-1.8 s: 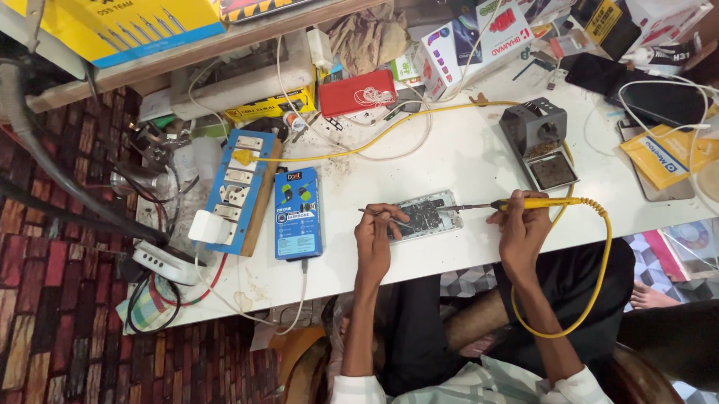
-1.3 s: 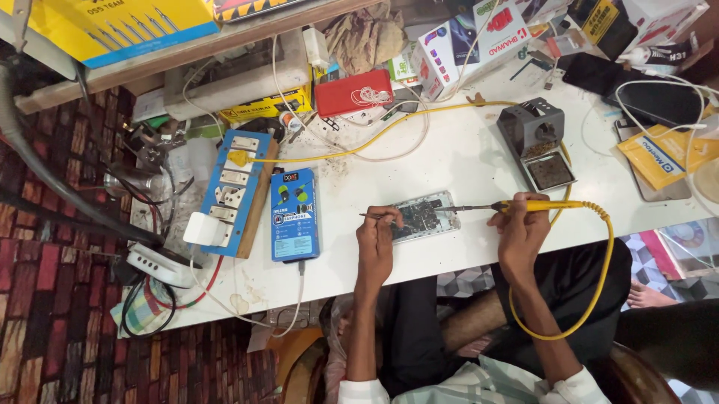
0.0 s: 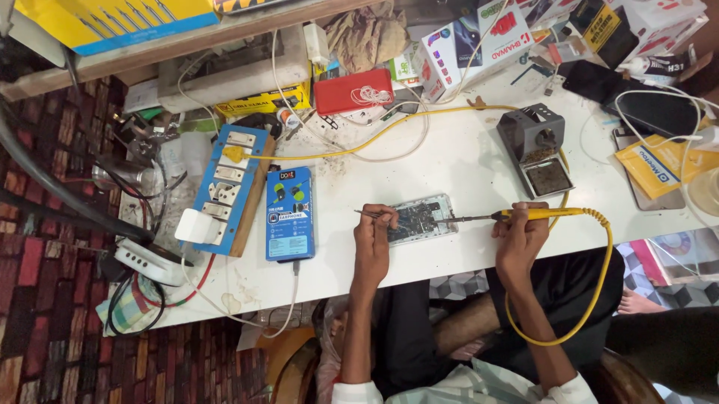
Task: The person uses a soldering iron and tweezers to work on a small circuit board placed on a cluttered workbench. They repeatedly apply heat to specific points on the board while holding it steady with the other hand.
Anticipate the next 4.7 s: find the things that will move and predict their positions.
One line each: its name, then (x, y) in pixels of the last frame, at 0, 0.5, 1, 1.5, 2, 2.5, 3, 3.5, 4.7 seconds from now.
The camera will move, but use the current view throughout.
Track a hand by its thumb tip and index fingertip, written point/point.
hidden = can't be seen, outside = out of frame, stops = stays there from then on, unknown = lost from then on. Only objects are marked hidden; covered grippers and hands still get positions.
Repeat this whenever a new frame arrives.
yellow soldering iron: (511, 214) (512, 215) (506, 213) (507, 213) (510, 215) (525, 209) (523, 205) (519, 207) (501, 206)
opened phone with exposed circuit board: (417, 219) (419, 220) (421, 219) (422, 219) (422, 220) (420, 220) (405, 208) (383, 215) (413, 227)
left hand: (384, 212)/(394, 215) (386, 211)/(394, 216) (388, 212)/(396, 216) (388, 211)/(396, 216) (387, 212)/(394, 216) (384, 211)/(381, 209) (389, 225)/(367, 223) (406, 233)/(352, 218) (415, 266)/(386, 200)
right hand: (523, 205)/(515, 209) (524, 205)/(517, 210) (515, 204)/(509, 208) (518, 202)/(511, 206) (520, 206)/(515, 209) (544, 201)/(533, 200) (537, 199)/(529, 202) (535, 198)/(521, 202) (510, 189)/(504, 202)

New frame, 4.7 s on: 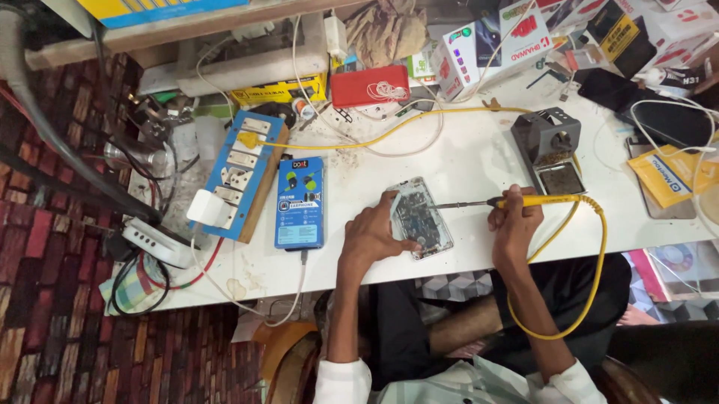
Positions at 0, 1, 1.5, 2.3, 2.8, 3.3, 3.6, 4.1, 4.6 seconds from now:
thin metal tweezers: hidden (369, 195) (371, 200) (375, 213) (375, 211) stops
left hand: (418, 256)/(394, 191) (378, 193)/(385, 186) (379, 196)/(386, 188) (382, 210)/(393, 210) (379, 208)/(390, 211) (378, 205)/(388, 208) stops
right hand: (516, 186)/(509, 199) (501, 187)/(494, 199) (500, 187)/(493, 200) (504, 187)/(495, 195) (501, 189)/(492, 196) (504, 192)/(500, 201) (514, 196)/(510, 203) (512, 198)/(508, 204) (508, 199)/(503, 203)

